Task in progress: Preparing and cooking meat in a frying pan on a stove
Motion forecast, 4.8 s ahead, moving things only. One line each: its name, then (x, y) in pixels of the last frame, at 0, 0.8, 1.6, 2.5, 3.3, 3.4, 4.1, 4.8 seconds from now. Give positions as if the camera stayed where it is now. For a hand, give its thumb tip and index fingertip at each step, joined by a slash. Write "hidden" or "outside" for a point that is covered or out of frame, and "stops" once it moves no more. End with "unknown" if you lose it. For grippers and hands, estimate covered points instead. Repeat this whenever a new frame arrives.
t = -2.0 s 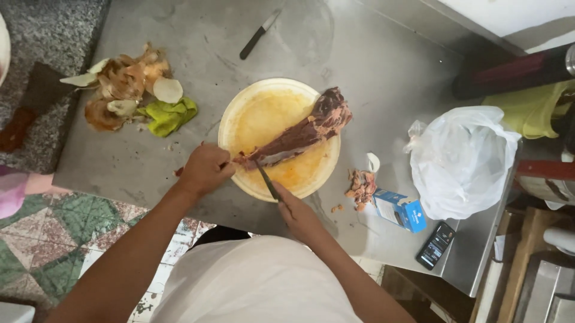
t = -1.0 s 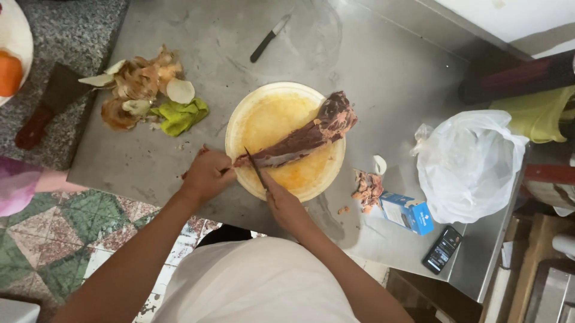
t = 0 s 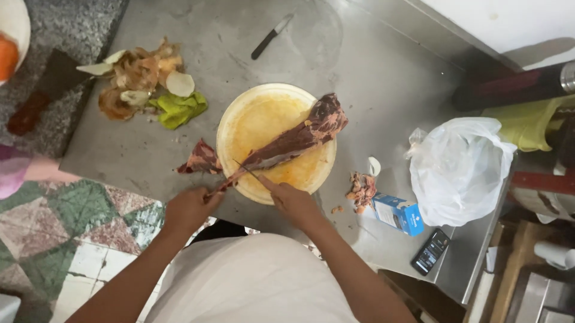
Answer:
long cut of raw beef: (302, 137) (302, 137) (302, 137) (302, 137) (302, 136) (307, 136) (307, 125) (306, 133)
wooden-handled kitchen knife: (255, 176) (264, 191) (406, 256) (406, 272) (371, 228) (368, 217) (361, 216) (354, 189)
thin strip of meat trimming: (223, 187) (182, 175) (360, 187) (368, 190) hidden hidden hidden hidden
left hand: (223, 194)/(206, 207) (177, 183)/(173, 196) (349, 200)/(360, 203) (349, 203)/(374, 199) (276, 164)/(279, 142) (290, 161)/(298, 140) (299, 119)/(302, 113) (292, 115)/(296, 115)
right hand: (273, 197)/(260, 177) (287, 203)/(267, 185) (360, 268)/(356, 245) (346, 257)/(341, 235) (340, 227)/(338, 205) (336, 220)/(336, 197) (330, 232)/(334, 213) (324, 216)/(333, 192)

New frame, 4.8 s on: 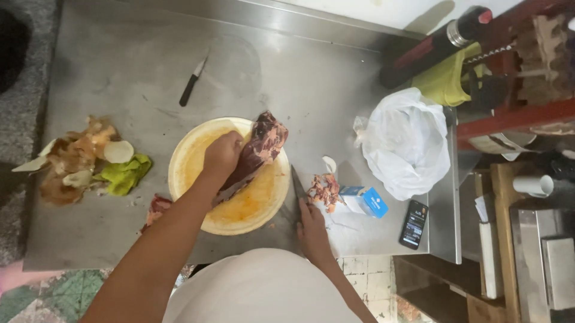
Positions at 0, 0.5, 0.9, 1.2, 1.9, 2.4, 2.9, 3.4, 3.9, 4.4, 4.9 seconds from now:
long cut of raw beef: (255, 155) (256, 155) (252, 162) (249, 162) (254, 155) (256, 148) (241, 167) (239, 164) (237, 165) (223, 170) (235, 166)
wooden-handled kitchen knife: (300, 195) (293, 204) stops
blue salt box: (364, 201) (363, 200) (366, 178) (295, 162) (296, 143) (322, 171) (304, 171) (269, 180) (276, 170) (248, 180) (332, 191)
left hand: (237, 144)/(243, 141) (237, 203)/(234, 197) (229, 214)/(222, 217) (216, 206)/(212, 199) (254, 201)/(244, 165) (256, 166)/(253, 154) (210, 199)/(204, 187) (199, 180)/(204, 164) (189, 188)/(193, 173) (177, 187)/(179, 180) (190, 187)/(184, 181)
right hand: (302, 225)/(303, 200) (351, 206)/(367, 195) (345, 188)/(359, 171) (292, 188)/(304, 166) (296, 165)/(305, 142) (312, 192)/(327, 173) (295, 196)/(313, 174) (267, 202)/(282, 179) (270, 193)/(284, 175) (249, 203)/(261, 178) (319, 200)/(336, 186)

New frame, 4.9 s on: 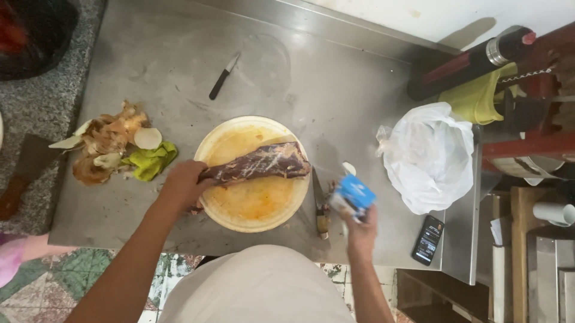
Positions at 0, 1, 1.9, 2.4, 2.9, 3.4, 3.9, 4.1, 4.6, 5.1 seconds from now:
long cut of raw beef: (259, 164) (285, 152) (255, 158) (258, 155) (259, 154) (263, 170) (266, 158) (264, 165) outside outside
wooden-handled kitchen knife: (320, 205) (315, 201) (217, 195) (203, 168) (202, 171) (275, 217) (324, 217) (331, 230) hidden hidden
blue salt box: (352, 198) (390, 212) (390, 212) (390, 212) (390, 212) (390, 212) (390, 212) (390, 212) hidden hidden
small end piece of beef: hidden hidden hidden hidden (213, 179) (204, 176) (194, 172) hidden hidden hidden
left hand: (213, 180)/(208, 174) (287, 156)/(295, 143) (218, 191)/(211, 170) (215, 184)/(211, 173) (215, 184)/(212, 181) (214, 174)/(209, 148) (254, 170)/(261, 148) (255, 169)/(264, 160) unknown
right hand: (339, 206)/(357, 194) (322, 228)/(326, 207) (236, 216)/(231, 191) (223, 194)/(217, 171) (226, 201)/(220, 178) (304, 244)/(287, 221) (331, 250)/(330, 229) (340, 273)/(340, 256) outside outside

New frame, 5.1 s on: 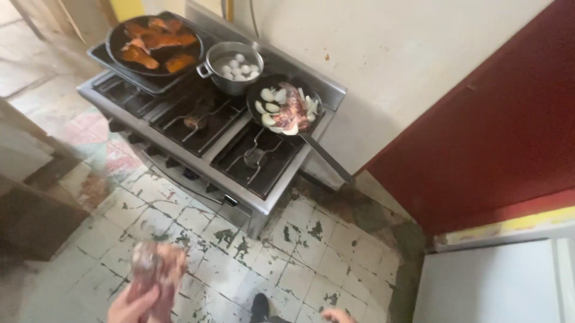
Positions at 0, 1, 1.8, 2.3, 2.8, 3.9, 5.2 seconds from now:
long cut of raw beef: (155, 280) (277, 89) (277, 98) (268, 101) (274, 91) (275, 100) (271, 108)
black long-handled frying pan: (286, 108) (288, 95) (290, 97) (289, 96) (289, 97) (290, 96) (287, 100)
left hand: (171, 265)/(176, 247) (277, 99)/(267, 86) (275, 98)/(267, 96) (281, 94)/(270, 95) (276, 86)/(265, 90) (264, 107)/(264, 102) (274, 87)/(274, 88)
right hand: (321, 310)/(316, 301) (331, 155)/(327, 155) (334, 153)/(330, 151) (333, 155)/(332, 154) (334, 154)/(330, 153) (330, 157)/(326, 154) (331, 159)/(330, 159)

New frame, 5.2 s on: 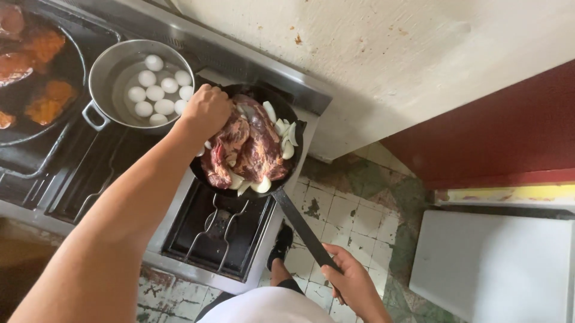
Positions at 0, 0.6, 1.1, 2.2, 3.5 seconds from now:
long cut of raw beef: (226, 146) (237, 157) (243, 140) (242, 144) (241, 127)
black long-handled frying pan: (246, 141) (253, 142) (261, 144) (256, 142) (244, 141)
left hand: (224, 114)/(224, 112) (245, 139)/(251, 114) (230, 154)/(243, 144) (253, 140)/(255, 122) (154, 238)/(162, 225)
right hand: (325, 264)/(323, 246) (331, 269)/(327, 251) (339, 269)/(336, 253) (341, 261)/(336, 245) (307, 274)/(309, 250)

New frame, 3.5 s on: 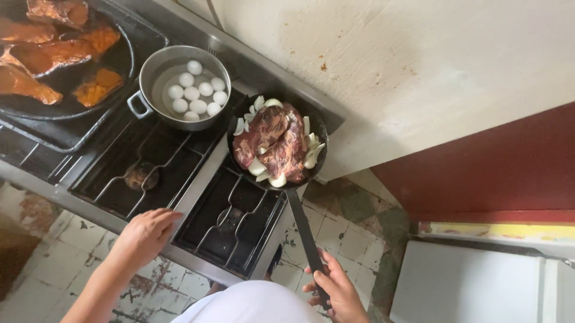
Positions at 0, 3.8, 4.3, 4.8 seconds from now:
black long-handled frying pan: (278, 141) (262, 183) hidden hidden
right hand: (317, 268)/(317, 250) outside unknown

